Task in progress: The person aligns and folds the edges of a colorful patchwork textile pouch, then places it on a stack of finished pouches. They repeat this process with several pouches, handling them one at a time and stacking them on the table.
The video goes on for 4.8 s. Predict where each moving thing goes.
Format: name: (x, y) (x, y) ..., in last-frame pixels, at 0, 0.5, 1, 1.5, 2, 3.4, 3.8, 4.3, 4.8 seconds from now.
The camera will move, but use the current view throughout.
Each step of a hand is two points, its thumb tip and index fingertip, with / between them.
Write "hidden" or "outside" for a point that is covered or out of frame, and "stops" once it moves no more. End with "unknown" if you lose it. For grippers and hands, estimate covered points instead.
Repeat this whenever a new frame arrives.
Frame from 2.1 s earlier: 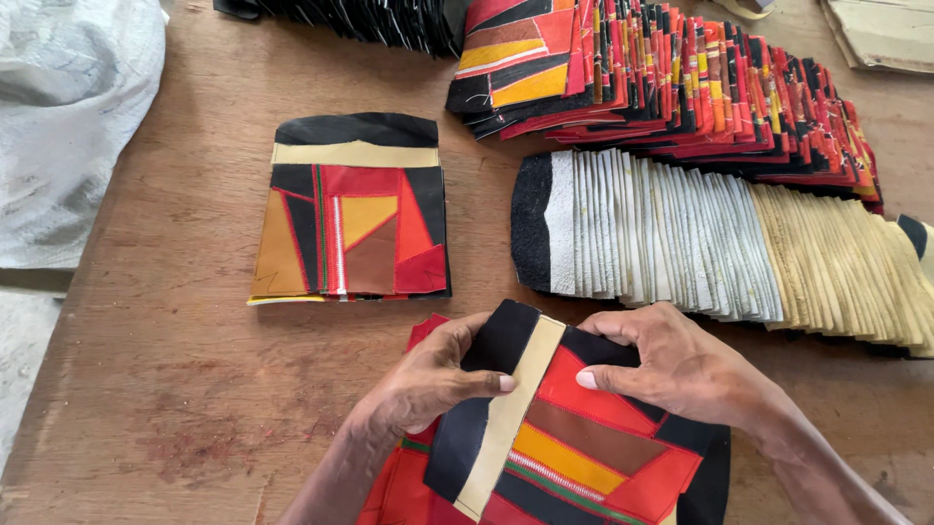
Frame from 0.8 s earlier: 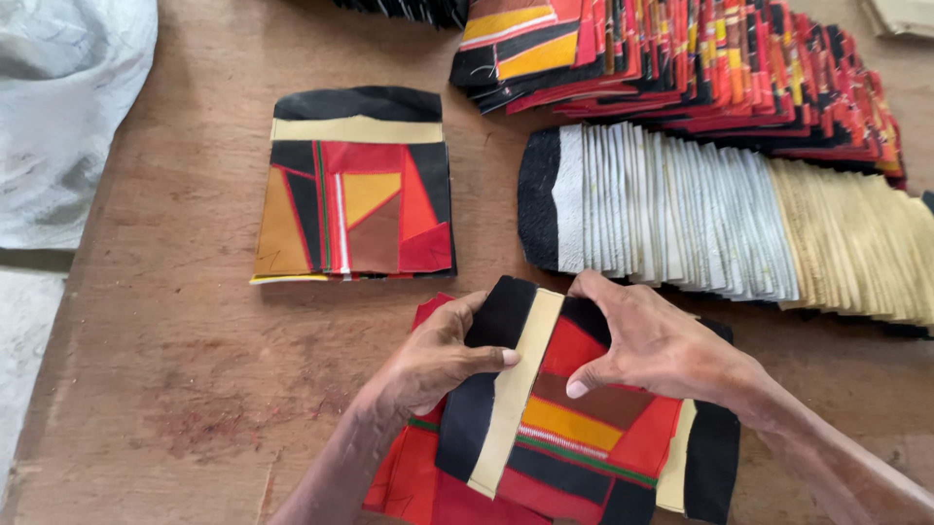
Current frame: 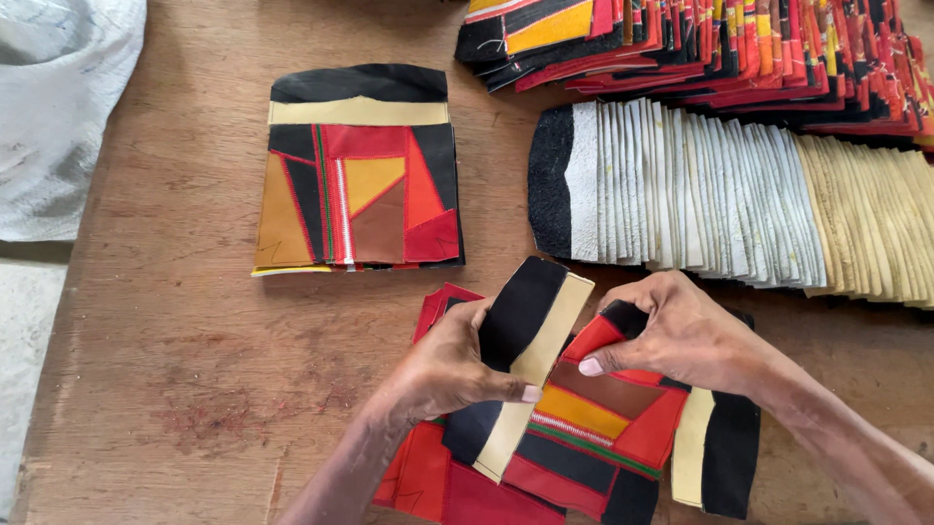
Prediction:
left hand: (540, 394)/(542, 324) (544, 394)/(549, 326) (551, 386)/(552, 324) (549, 392)/(548, 352) (549, 378)/(549, 339) (551, 375)/(551, 339) (552, 375)/(555, 332) (556, 379)/(557, 340) (556, 378)/(563, 337)
right hand: (582, 372)/(586, 350) (576, 370)/(581, 348) (576, 373)/(582, 350) (578, 379)/(578, 356) (577, 367)/(580, 346) (572, 374)/(555, 348) (569, 373)/(562, 350) (564, 372)/(565, 356) (567, 376)/(573, 367)

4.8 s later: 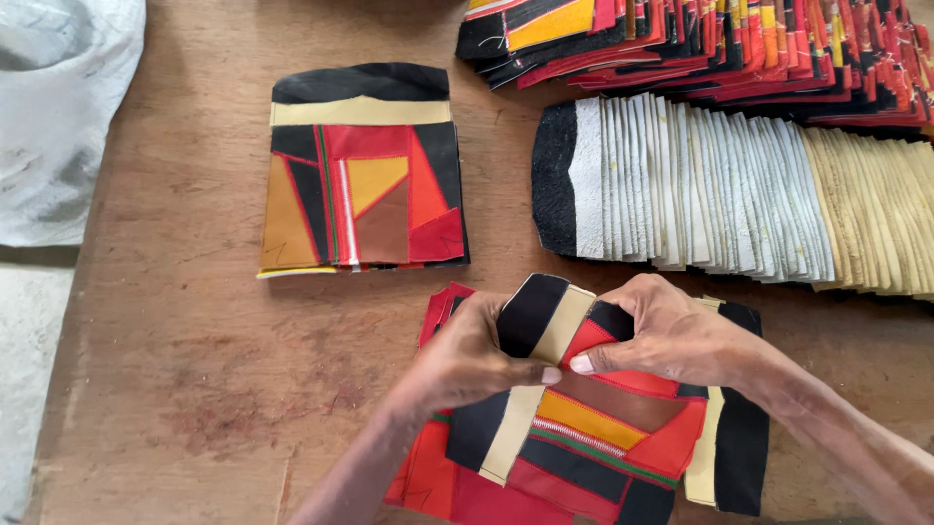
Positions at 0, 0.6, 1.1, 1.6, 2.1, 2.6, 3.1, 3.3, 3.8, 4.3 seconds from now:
patchwork pouch with black and cream band: (575, 405) (579, 406) (579, 406) (584, 408) (594, 409) (598, 411) (592, 413) stops
left hand: (562, 375)/(568, 334) (563, 363)/(563, 326) stops
right hand: (573, 373)/(579, 363) (575, 365)/(584, 350) (576, 356)/(565, 337) (577, 358)/(571, 346) (585, 354)/(569, 338) (585, 350)/(576, 339) (574, 362)/(579, 343) (572, 362)/(578, 344) (570, 356)/(574, 330) (616, 249)/(583, 284)

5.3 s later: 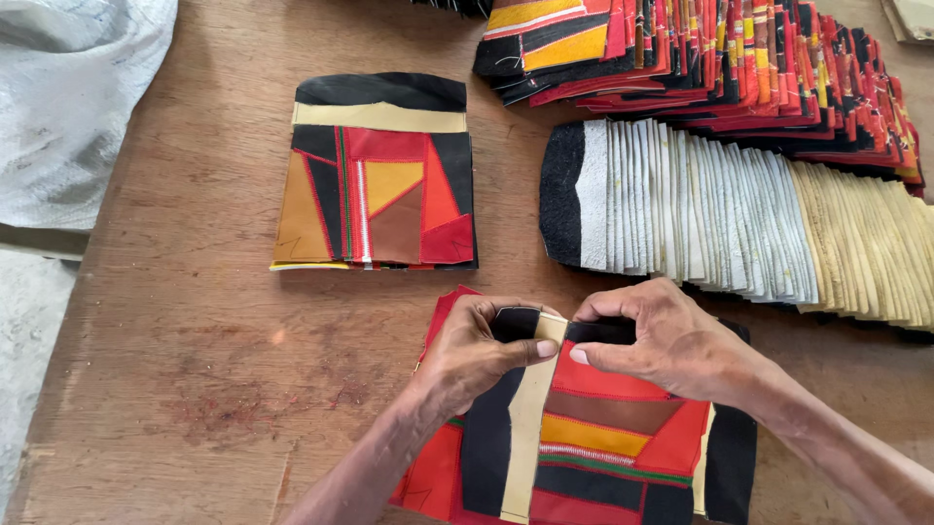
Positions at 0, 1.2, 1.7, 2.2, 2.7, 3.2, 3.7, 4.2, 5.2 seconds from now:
patchwork pouch with black and cream band: (581, 420) (576, 421) (579, 424) (578, 423) (577, 425) (578, 423) (574, 427) (572, 429) (560, 436)
left hand: (556, 349)/(557, 325) (552, 344)/(546, 317) (549, 334)/(549, 323) (548, 331)/(544, 318) (549, 331)/(548, 322) (548, 331)/(547, 321) (548, 331)/(550, 323) (543, 334)/(539, 333) (538, 350)/(542, 337)
right hand: (575, 356)/(574, 333) (558, 352)/(561, 331) (563, 348)/(557, 330) (561, 342)/(559, 321) (561, 344)/(561, 328) (561, 345)/(555, 329) (563, 341)/(563, 338) (551, 335)/(565, 337) (547, 373)/(554, 374)

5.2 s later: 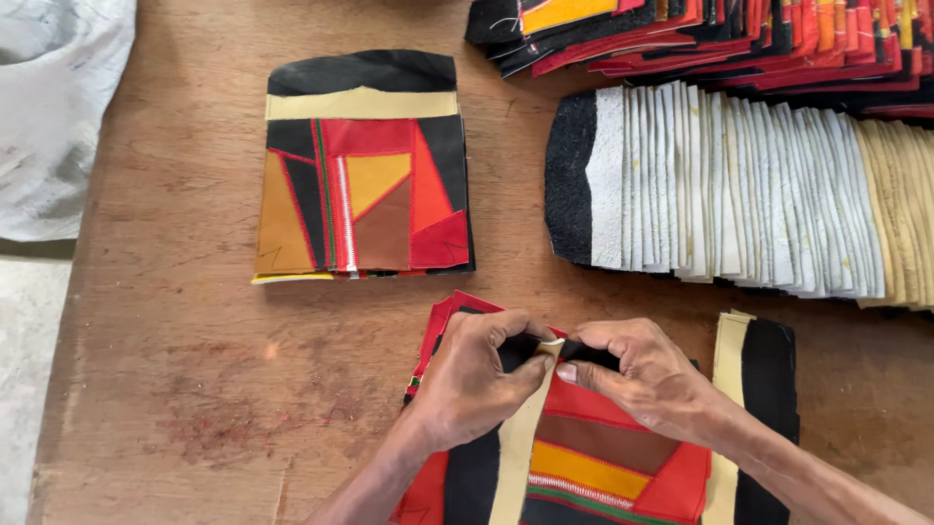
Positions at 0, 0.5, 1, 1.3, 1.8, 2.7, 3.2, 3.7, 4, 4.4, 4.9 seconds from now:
patchwork pouch with black and cream band: (572, 445) (562, 440) (567, 438) (568, 437) (568, 443) (573, 437) (573, 437) (572, 439) (573, 452) (556, 422) (531, 347)
left hand: (546, 355)/(550, 339) (518, 376)/(512, 326) (510, 409)/(509, 385) (508, 412)/(499, 395) (495, 439)/(497, 410) (499, 473)/(493, 431) (479, 497)/(477, 451) outside/(473, 468) (480, 518)/(497, 477) (484, 442)/(473, 338) (347, 213)/(325, 177)
right hand: (559, 373)/(568, 372) (576, 366)/(591, 294) (543, 492)/(538, 415) (538, 492)/(531, 420) outside/(520, 458) outside/(518, 480) outside/(517, 504) outside/(515, 516) (637, 406)/(668, 321) (665, 351)/(643, 319) (605, 320)/(599, 262)

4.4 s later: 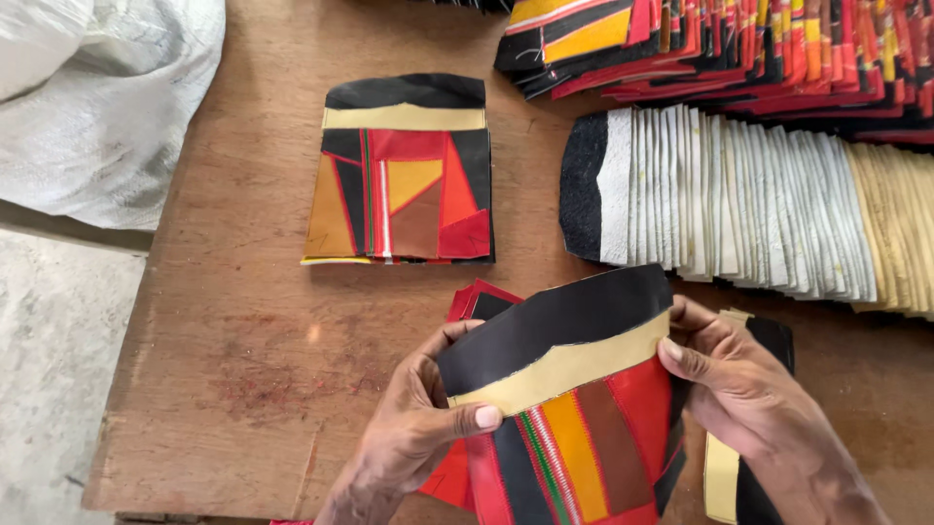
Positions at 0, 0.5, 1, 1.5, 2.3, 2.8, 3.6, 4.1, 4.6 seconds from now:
patchwork pouch with black and cream band: (566, 408) (546, 342) (436, 181) (428, 181) (422, 179) (404, 175) stops
patchwork panel: (489, 308) (489, 308) (489, 308) (489, 308) (489, 308) (516, 389) (560, 402) (589, 411) (588, 408)
black and cream strip: (744, 459) (744, 459) (744, 459) (744, 459) (744, 459) (744, 459) (744, 459) (744, 459) (742, 404)
left hand: (500, 411)/(492, 327) (387, 211)/(369, 182) (286, 177)/(309, 166) (407, 280)/(365, 189) (399, 273)/(364, 202) (527, 320)/(525, 276) (508, 388)/(534, 325) (484, 381)/(497, 304) (558, 375)/(577, 342)
right hand: (670, 347)/(650, 318) (614, 314)/(609, 265) (478, 135)/(480, 115) (477, 154)/(505, 94) (559, 321)/(561, 249) (562, 398)/(579, 320) (675, 462)/(663, 460) (603, 342)/(590, 328) (710, 368)/(768, 303)

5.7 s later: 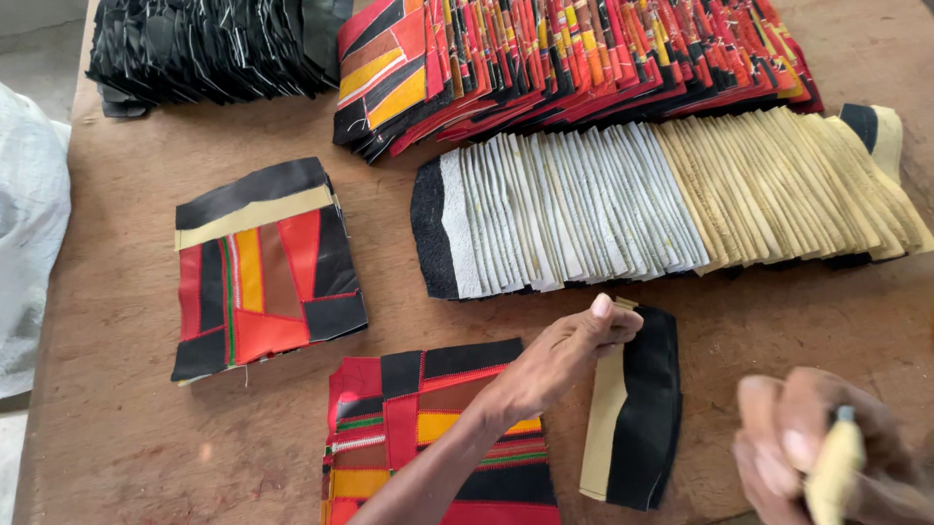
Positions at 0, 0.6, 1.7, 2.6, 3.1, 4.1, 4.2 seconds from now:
patchwork panel: (460, 445) (460, 445) (460, 445) (447, 464) (442, 482) stops
black and cream strip: (635, 405) (677, 420) (646, 461) (643, 449) (588, 448) (592, 441) (590, 440)
left hand: (599, 300)/(639, 323) (620, 512)/(610, 508) (580, 367)/(598, 378) (515, 385)/(508, 349) (505, 404)/(518, 384) (517, 405)/(537, 372) (517, 406)/(539, 370)
right hand: (824, 471)/(792, 445) (663, 340)/(666, 336) (622, 399)/(609, 394) (613, 365)/(615, 362) (560, 368)/(557, 354) (570, 377)/(565, 356) (568, 376)/(561, 355)

